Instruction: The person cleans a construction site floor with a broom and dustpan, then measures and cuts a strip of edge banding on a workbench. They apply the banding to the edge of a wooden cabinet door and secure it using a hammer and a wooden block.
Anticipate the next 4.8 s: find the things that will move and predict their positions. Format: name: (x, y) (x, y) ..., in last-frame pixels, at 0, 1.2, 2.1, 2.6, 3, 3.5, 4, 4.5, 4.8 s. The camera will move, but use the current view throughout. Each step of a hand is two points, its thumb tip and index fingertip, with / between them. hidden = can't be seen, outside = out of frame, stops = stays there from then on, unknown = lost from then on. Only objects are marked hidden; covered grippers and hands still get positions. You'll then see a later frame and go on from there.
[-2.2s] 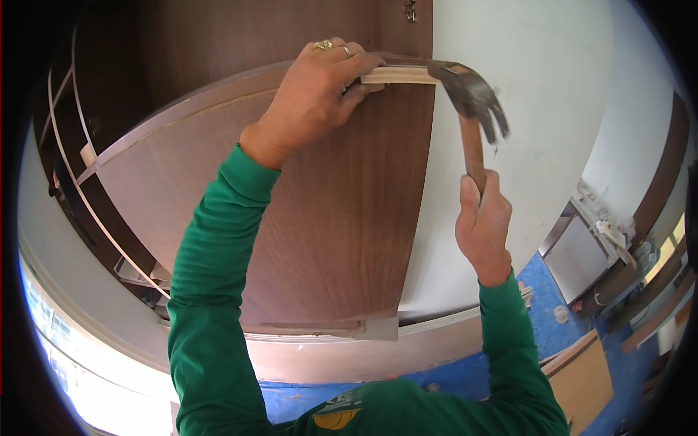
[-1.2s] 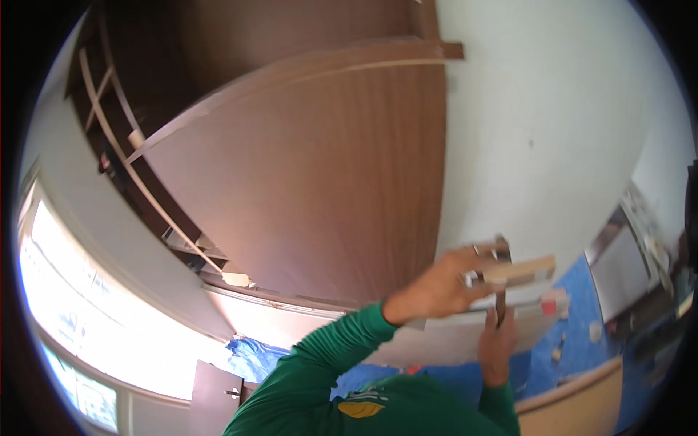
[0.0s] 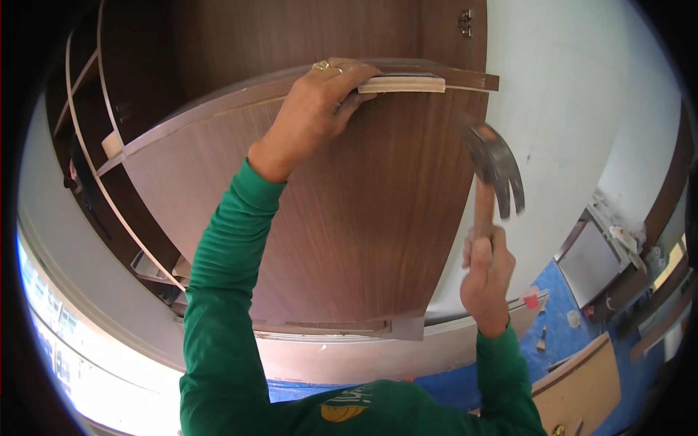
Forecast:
claw hammer with wooden handle: (485, 196) (423, 149) (360, 151) (320, 156) (288, 169) (252, 176) (239, 193) (257, 188) (233, 180)
small plywood block: (397, 84) (357, 85) (298, 94) (252, 103) (218, 114) (208, 109) (178, 118) (179, 128) (184, 131)
left hand: (363, 93)/(378, 69) (330, 94)/(335, 84) (275, 114)/(282, 88) (236, 113)/(234, 109) (204, 123)/(204, 114) (193, 123)/(193, 102) (159, 125)/(174, 108) (169, 143)/(165, 124) (173, 144)/(168, 125)
right hand: (480, 237)/(472, 234) (415, 193)/(417, 204) (355, 197)/(367, 199) (308, 201)/(325, 209) (265, 208)/(282, 216) (234, 218)/(248, 226) (228, 234)/(236, 240) (245, 230)/(252, 238) (219, 219)/(240, 222)

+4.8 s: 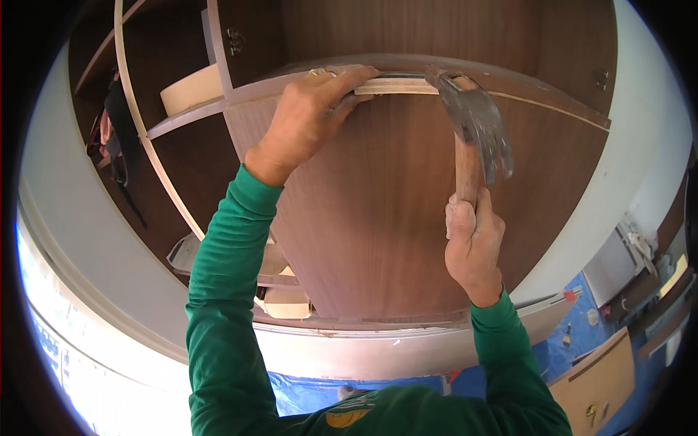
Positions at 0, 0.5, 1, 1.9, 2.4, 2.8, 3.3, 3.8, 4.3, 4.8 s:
claw hammer with wooden handle: (468, 161) (451, 156) (398, 158) (378, 142) (326, 160) (360, 141) (318, 89) (318, 98) stops
small plywood block: (395, 85) (383, 83) (313, 88) (300, 90) (217, 94) (188, 162) (289, 312) (294, 328) (301, 340) (304, 346)
left hand: (357, 97)/(372, 69) (359, 98)/(378, 72) (289, 106)/(298, 74) (280, 106)/(290, 84) (201, 111)/(198, 87) (172, 179)/(182, 170) (275, 313)/(283, 305) (282, 329)/(290, 325) (287, 337)/(299, 337) (291, 344)/(302, 346)
right hand: (456, 204)/(454, 208) (435, 185)/(427, 199) (380, 201)/(383, 214) (368, 185)/(369, 208) (313, 210)/(318, 222) (343, 180)/(359, 186) (324, 121)/(340, 110) (325, 126)/(339, 116) (330, 125)/(343, 113) (331, 125)/(342, 111)

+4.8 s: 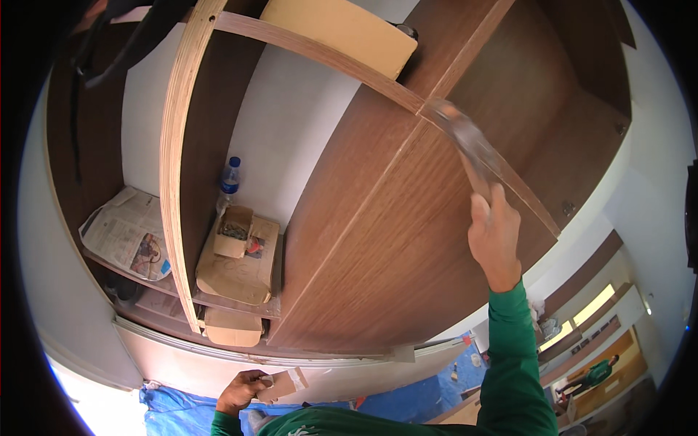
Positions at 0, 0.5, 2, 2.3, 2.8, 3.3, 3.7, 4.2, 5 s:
claw hammer with wooden handle: (472, 163) (426, 306) (325, 388) (335, 381) (395, 339) (476, 303) (449, 221) (463, 235) (490, 167)
small plywood block: (281, 385) (273, 388) (276, 401) (265, 380) (421, 73) (430, 110) (419, 116) (434, 104) (243, 329)
left hand: (267, 384)/(274, 384) (259, 390)/(263, 385) (272, 405)/(264, 398) (264, 387)/(255, 372) (364, 85)/(412, 54) (383, 99)/(430, 86) (368, 102)/(420, 90) (378, 78)/(421, 61) (240, 343)/(239, 330)
right hand: (474, 197)/(482, 190) (408, 332)/(417, 314) (343, 401)/(345, 399) (343, 397)/(342, 394) (403, 353)/(373, 345) (464, 327)/(428, 316) (430, 259)/(421, 255) (433, 264)/(417, 262) (486, 193)/(502, 187)

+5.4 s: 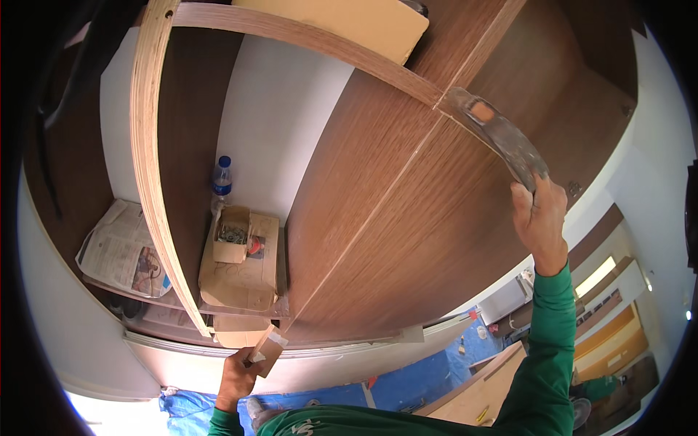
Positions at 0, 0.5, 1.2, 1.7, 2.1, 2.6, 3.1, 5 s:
claw hammer with wooden handle: (510, 150) (521, 187) (442, 347) (484, 355) (480, 364) (479, 349) (496, 326) (498, 331)
small plywood block: (266, 351) (268, 357) (293, 380) (388, 373) (420, 361) (534, 268) (572, 219) (543, 252)
left hand: (263, 364)/(260, 352) (265, 371)/(263, 354) (283, 384)/(283, 376) (385, 376)/(381, 368) (417, 364)/(414, 355) (522, 273)/(541, 264) (566, 223)/(576, 215) (523, 271)/(527, 262)
right hand: (505, 181)/(520, 174) (508, 209)/(515, 192) (435, 357)/(438, 353) (482, 365)/(474, 369) (477, 372)/(470, 375) (479, 358)/(470, 364) (497, 336)/(491, 342) (495, 344)/(489, 348)

